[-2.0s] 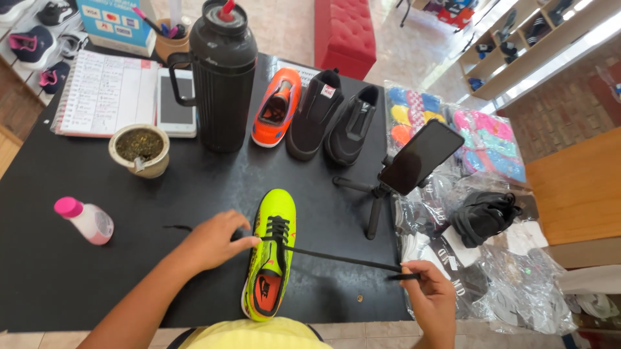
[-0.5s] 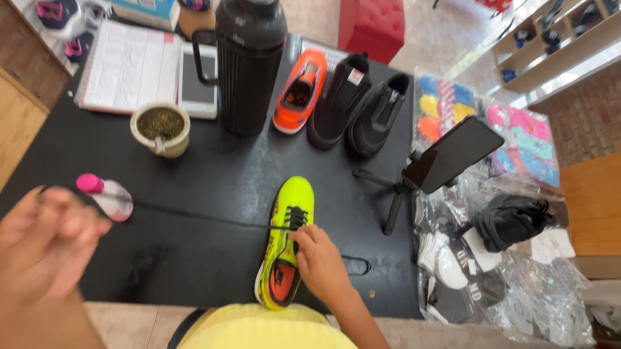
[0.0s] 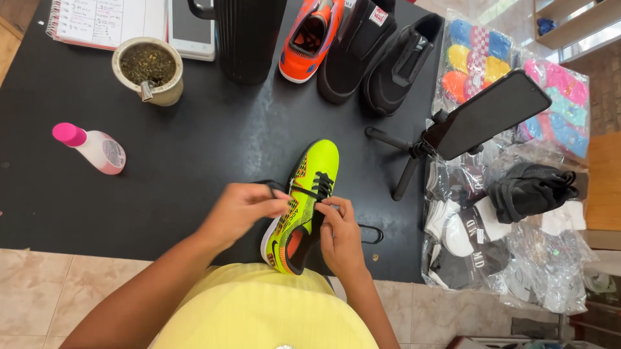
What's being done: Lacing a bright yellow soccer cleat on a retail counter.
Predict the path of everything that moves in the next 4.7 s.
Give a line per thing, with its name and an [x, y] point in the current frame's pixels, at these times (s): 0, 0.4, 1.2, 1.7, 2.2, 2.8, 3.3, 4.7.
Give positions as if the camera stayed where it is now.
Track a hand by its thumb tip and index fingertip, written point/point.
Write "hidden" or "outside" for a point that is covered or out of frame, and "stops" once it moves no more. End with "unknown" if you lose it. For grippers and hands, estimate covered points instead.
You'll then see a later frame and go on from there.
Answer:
black shoelace: [319, 188] [315, 184] [305, 177] [305, 176] [300, 176] [302, 186] stops
left hand: [283, 201]/[285, 197] [302, 186]/[303, 177] [287, 183]/[292, 179] [290, 184]/[292, 181] [294, 194]/[290, 193] [292, 201]/[268, 207] [289, 197]/[279, 194] [290, 179]/[270, 192]
right hand: [331, 219]/[317, 208] [323, 214]/[312, 202] [302, 196]/[298, 192] [300, 195]/[296, 189] [294, 193]/[294, 190] [368, 263]/[366, 264] [426, 295]/[420, 291] [416, 289]/[414, 290]

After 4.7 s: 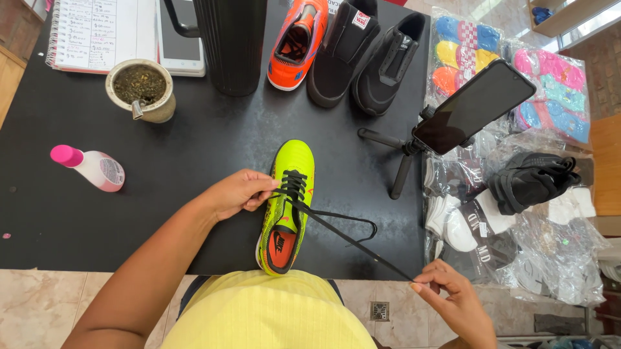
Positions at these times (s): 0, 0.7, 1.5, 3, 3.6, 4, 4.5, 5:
left hand: [281, 184]/[261, 197] [288, 214]/[272, 197] [288, 212]/[293, 193] [319, 248]/[328, 227] [283, 262]/[294, 257] [206, 233]/[206, 237] [291, 215]/[288, 211] [292, 212]/[293, 210]
right hand: [415, 284]/[413, 286] [471, 292]/[473, 285] [517, 289]/[524, 288] [535, 230]/[525, 227] [499, 217]/[513, 211] [371, 206]/[366, 202] [306, 206]/[307, 204] [301, 206]/[302, 205]

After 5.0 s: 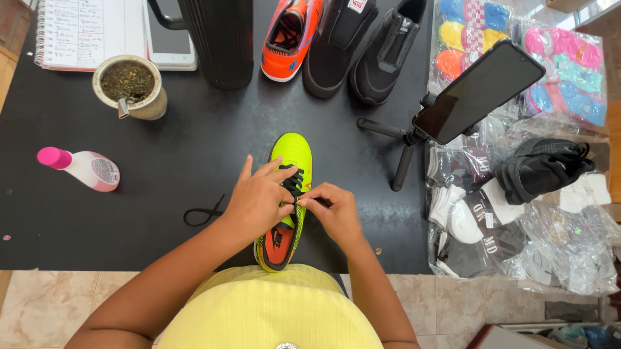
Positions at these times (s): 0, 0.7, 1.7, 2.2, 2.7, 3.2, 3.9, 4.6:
left hand: [291, 206]/[292, 204] [292, 205]/[292, 203] [264, 201]/[258, 202] [121, 205]/[121, 209] unknown
right hand: [300, 200]/[301, 199] [306, 190]/[307, 183] [292, 213]/[310, 185] [294, 209]/[307, 179] [295, 211]/[299, 186] [391, 246]/[389, 239] [291, 209]/[286, 209] [293, 210]/[290, 209]

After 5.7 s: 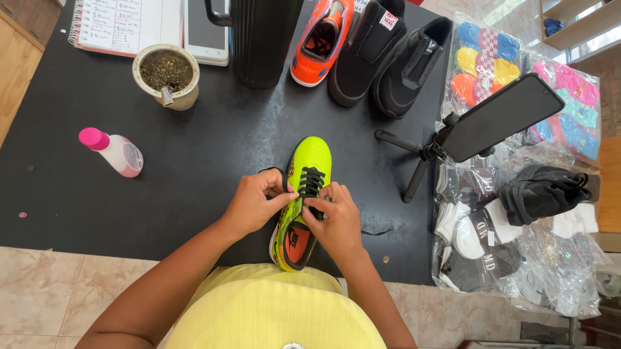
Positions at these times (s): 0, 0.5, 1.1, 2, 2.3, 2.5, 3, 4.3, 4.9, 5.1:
left hand: [291, 195]/[291, 190] [294, 196]/[277, 200] [302, 213]/[293, 199] [297, 207]/[286, 197] [303, 224]/[289, 198] [300, 220]/[291, 189] [315, 226]/[292, 216] [233, 240]/[233, 214] [316, 229]/[302, 213] [311, 224]/[305, 216]
right hand: [305, 206]/[305, 205] [302, 205]/[303, 201] [301, 205]/[303, 203] [380, 316]/[383, 323] [382, 318]/[387, 327] [414, 334]/[419, 340] [476, 310]/[475, 305] [382, 206]/[376, 199] [390, 202]/[385, 204] [341, 211]/[337, 214]

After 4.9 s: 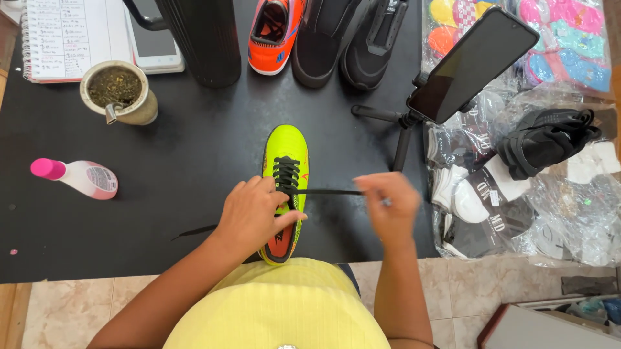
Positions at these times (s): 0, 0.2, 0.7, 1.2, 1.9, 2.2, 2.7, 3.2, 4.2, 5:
left hand: [299, 218]/[284, 204] [293, 214]/[287, 206] [290, 211]/[288, 202] [286, 209]/[286, 202] [283, 211]/[285, 204] [280, 212]/[287, 205] [284, 207]/[284, 205] [286, 203]/[285, 206] [290, 206]/[278, 214] [211, 231]/[215, 238]
right hand: [365, 178]/[358, 180] [317, 196]/[312, 199] [309, 197]/[307, 201] [305, 197]/[306, 203] [303, 197]/[302, 200] [306, 197]/[304, 199] [304, 196]/[304, 200] [300, 210]/[296, 196] [290, 216]/[300, 182] [287, 214]/[304, 185]

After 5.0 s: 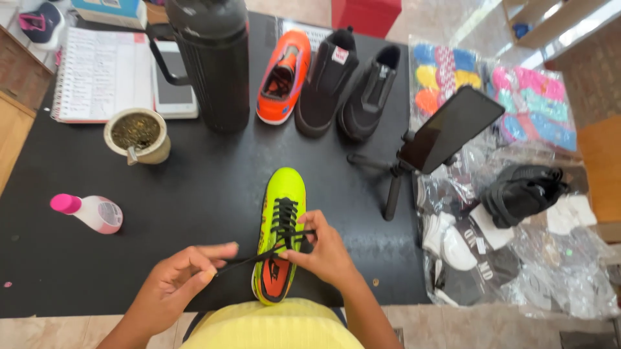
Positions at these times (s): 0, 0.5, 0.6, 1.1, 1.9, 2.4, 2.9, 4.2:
left hand: [212, 270]/[215, 278] [180, 276]/[186, 294] [169, 274]/[175, 291] [122, 262]/[135, 276] [275, 245]/[257, 240] [271, 252]/[253, 259] [204, 232]/[193, 255] [262, 236]/[263, 230]
right hand: [283, 255]/[301, 227] [286, 251]/[292, 225] [286, 250]/[288, 223] [288, 247]/[284, 216] [293, 251]/[294, 210] [296, 253]/[296, 230] [290, 260]/[293, 239] [276, 247]/[277, 244]

